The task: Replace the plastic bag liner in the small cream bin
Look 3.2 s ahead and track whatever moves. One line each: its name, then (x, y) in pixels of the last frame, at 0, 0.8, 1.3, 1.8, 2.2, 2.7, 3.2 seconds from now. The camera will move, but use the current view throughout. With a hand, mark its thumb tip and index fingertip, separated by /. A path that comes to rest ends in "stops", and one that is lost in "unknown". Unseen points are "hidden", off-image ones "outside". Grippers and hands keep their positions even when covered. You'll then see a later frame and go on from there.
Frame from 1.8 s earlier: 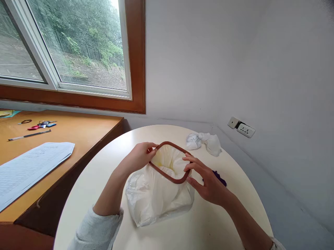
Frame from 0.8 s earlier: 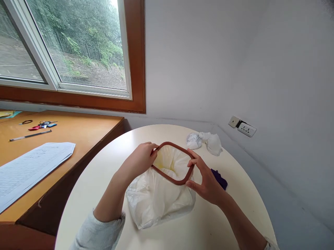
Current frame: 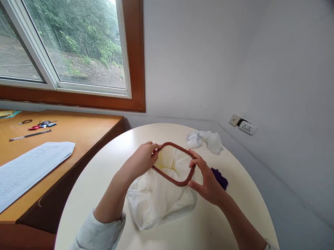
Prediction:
small cream bin: (167, 183) (168, 183) (167, 182) (166, 180) (166, 174) (164, 168) (165, 167)
white plastic bag liner: (161, 197) (162, 197) (162, 194) (161, 189) (160, 182) (160, 176) (159, 175)
brown bin rim ring: (173, 164) (174, 164) (173, 163) (171, 161) (169, 157) (167, 153) (167, 150)
left hand: (159, 151)/(163, 151) (159, 152)/(163, 151) (161, 150)/(163, 148) (161, 146)/(164, 145) (164, 142)/(166, 141) (163, 138)/(166, 137) (163, 136)/(164, 137)
right hand: (187, 183)/(190, 169) (187, 184)/(190, 169) (185, 182)/(188, 168) (181, 178)/(186, 167) (176, 174)/(182, 165) (171, 168)/(178, 160) (170, 166)/(176, 158)

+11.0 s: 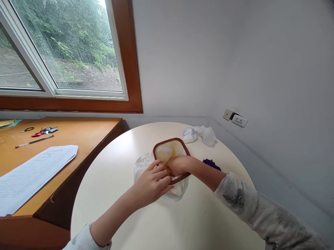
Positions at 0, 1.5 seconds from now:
brown bin rim ring: (172, 160) (174, 126)
left hand: (171, 183)/(169, 185) (164, 174)/(152, 146)
right hand: (171, 175)/(172, 174) (180, 135)/(175, 135)

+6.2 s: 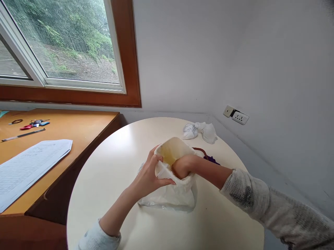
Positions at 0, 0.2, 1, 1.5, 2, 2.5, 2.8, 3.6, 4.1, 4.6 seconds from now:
small cream bin: (173, 174) (172, 173) (166, 168) (168, 166) (165, 167) (165, 166) (166, 165) (165, 165) (164, 165) (167, 164)
white plastic bag liner: (169, 184) (169, 184) (164, 175) (166, 175) (163, 176) (163, 175) (164, 174) (163, 174) (163, 174) (166, 172)
brown bin rim ring: (197, 156) (197, 156) (195, 155) (180, 134) (164, 147) (165, 147) (165, 146) (165, 147) (164, 147) (167, 146)
left hand: (174, 181)/(163, 163) (170, 176)/(160, 160) (166, 178)/(137, 147) (165, 175)/(144, 146) (164, 176)/(140, 147) (164, 174)/(153, 146) (161, 168)/(156, 147) (158, 157)/(156, 152) (157, 158)/(155, 153) (159, 161)/(153, 145)

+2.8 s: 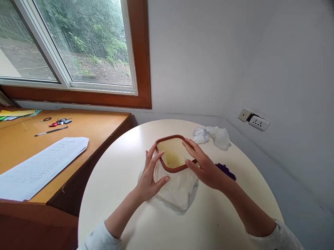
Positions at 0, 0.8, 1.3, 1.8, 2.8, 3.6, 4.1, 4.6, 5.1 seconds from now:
small cream bin: (175, 173) (174, 172) (174, 171) (178, 171) (177, 167) (186, 169) (219, 161) (226, 154) (227, 150)
white plastic bag liner: (173, 183) (172, 182) (172, 181) (175, 180) (176, 176) (185, 178) (215, 169) (221, 161) (222, 157)
brown bin rim ring: (175, 153) (175, 153) (174, 153) (178, 152) (178, 149) (187, 151) (221, 149) (230, 142) (230, 140)
dark purple cloth: (225, 172) (225, 172) (225, 172) (225, 172) (225, 172) (231, 173) (250, 180) (257, 181) (257, 185)
left hand: (170, 175)/(165, 152) (167, 163)/(165, 157) (166, 164)/(164, 158) (168, 167)/(162, 150) (175, 177)/(167, 153) (182, 179)/(170, 154) (214, 175)/(201, 150) (219, 168)/(209, 147) (222, 166)/(211, 148)
right hand: (185, 162)/(181, 143) (186, 157)/(184, 142) (188, 156)/(183, 143) (200, 161)/(197, 148) (188, 180)/(184, 168) (229, 179)/(225, 172) (247, 184)/(246, 178) (249, 183)/(251, 177) (250, 190)/(247, 180)

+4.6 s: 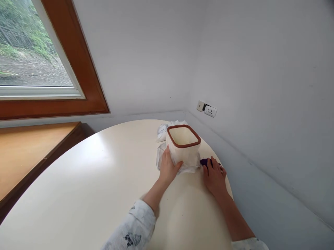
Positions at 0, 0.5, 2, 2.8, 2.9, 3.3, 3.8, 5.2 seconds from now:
dark purple cloth: (209, 164) (211, 167) (212, 178) (211, 181) stops
left hand: (181, 162)/(169, 145) (183, 159)/(171, 144) (134, 196)/(139, 190) (129, 194)/(131, 195) (126, 192)/(126, 195) (123, 192)/(120, 198) (119, 197)/(113, 198) (133, 200)/(135, 178)
right hand: (206, 167)/(207, 160) (207, 172)/(205, 164) (204, 183)/(205, 188) (160, 188)/(159, 194) (155, 189)/(153, 194) (154, 182)/(156, 187) (156, 181)/(159, 187) (149, 193)/(147, 178)

